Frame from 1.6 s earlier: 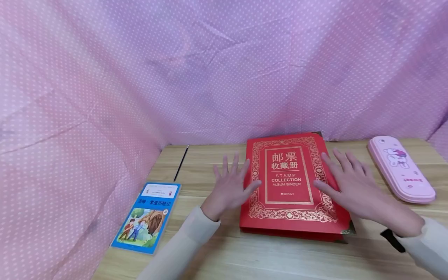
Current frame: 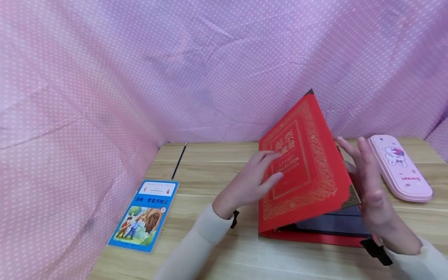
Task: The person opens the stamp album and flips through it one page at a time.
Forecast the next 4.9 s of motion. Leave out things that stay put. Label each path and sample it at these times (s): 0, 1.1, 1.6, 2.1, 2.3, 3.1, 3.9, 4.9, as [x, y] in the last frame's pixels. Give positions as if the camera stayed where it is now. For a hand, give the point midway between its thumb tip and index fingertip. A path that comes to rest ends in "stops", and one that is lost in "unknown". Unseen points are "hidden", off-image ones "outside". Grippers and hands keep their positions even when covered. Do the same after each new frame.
red stamp album binder: [307, 180] [282, 188] [270, 187] stops
left hand: [282, 168] [211, 154] [173, 162] [194, 191] [201, 195] [213, 210] [213, 210] [219, 174]
right hand: [363, 165] [306, 207] [339, 219] [341, 215] [347, 212] [345, 199] [349, 165] [282, 195]

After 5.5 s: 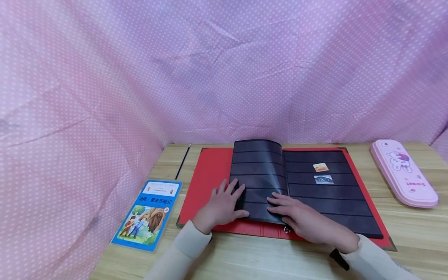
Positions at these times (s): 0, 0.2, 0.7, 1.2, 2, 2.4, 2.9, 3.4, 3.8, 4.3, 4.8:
left hand: [245, 200] [248, 205] [247, 209] [244, 207] [239, 208] [238, 208] [230, 210] [229, 212] stops
right hand: [274, 217] [276, 217] [285, 205] [279, 206] [271, 200] [277, 171] [278, 175] [348, 212] [350, 207] [348, 202] [332, 186]

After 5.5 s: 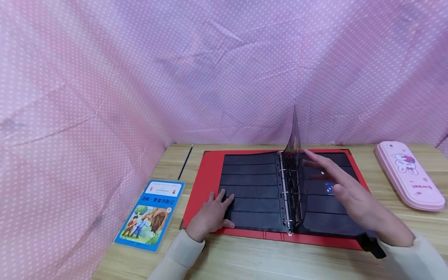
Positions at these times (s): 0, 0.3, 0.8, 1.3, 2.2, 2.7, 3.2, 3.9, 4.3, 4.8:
left hand: [232, 214] [231, 213] [222, 170] [240, 203] [233, 204] [231, 203] [225, 208] stops
right hand: [322, 167] [309, 173] [283, 208] [276, 211] [277, 205] [283, 171] [278, 172] [348, 209] [350, 202] [350, 199]

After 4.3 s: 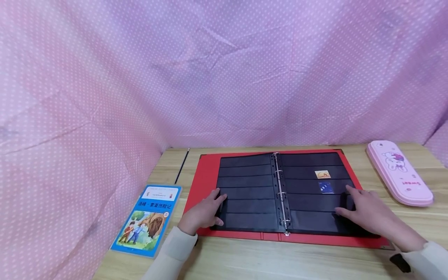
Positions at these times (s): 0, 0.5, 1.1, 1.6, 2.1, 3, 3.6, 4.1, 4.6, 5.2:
left hand: [223, 213] [223, 212] [223, 212] [223, 212] [221, 199] [232, 206] [226, 206] [223, 206] [219, 212] [217, 211]
right hand: [343, 200] [343, 197] [325, 175] [325, 161] [306, 172] [276, 213] [276, 203] [279, 175] [274, 175] [341, 212]

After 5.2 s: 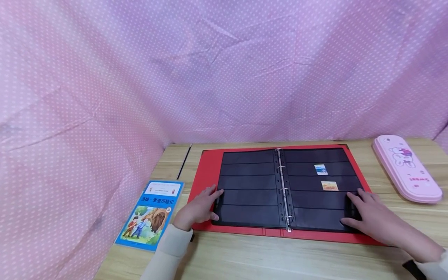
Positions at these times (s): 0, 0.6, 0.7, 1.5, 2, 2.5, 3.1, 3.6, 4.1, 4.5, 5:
right hand: [345, 209] [351, 205] [351, 206] [340, 172] [343, 160] [286, 191] [275, 211] [287, 200] [276, 191] [278, 174] [286, 177]

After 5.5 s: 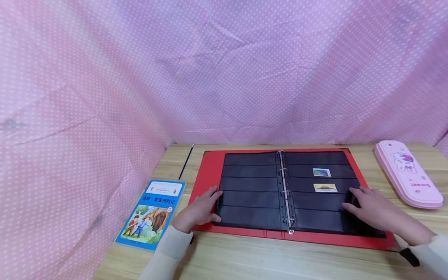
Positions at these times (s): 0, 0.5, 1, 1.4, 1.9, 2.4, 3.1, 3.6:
right hand: [348, 199] [351, 199] [345, 187] [343, 167] [332, 156] [300, 175] [276, 215] [291, 207]

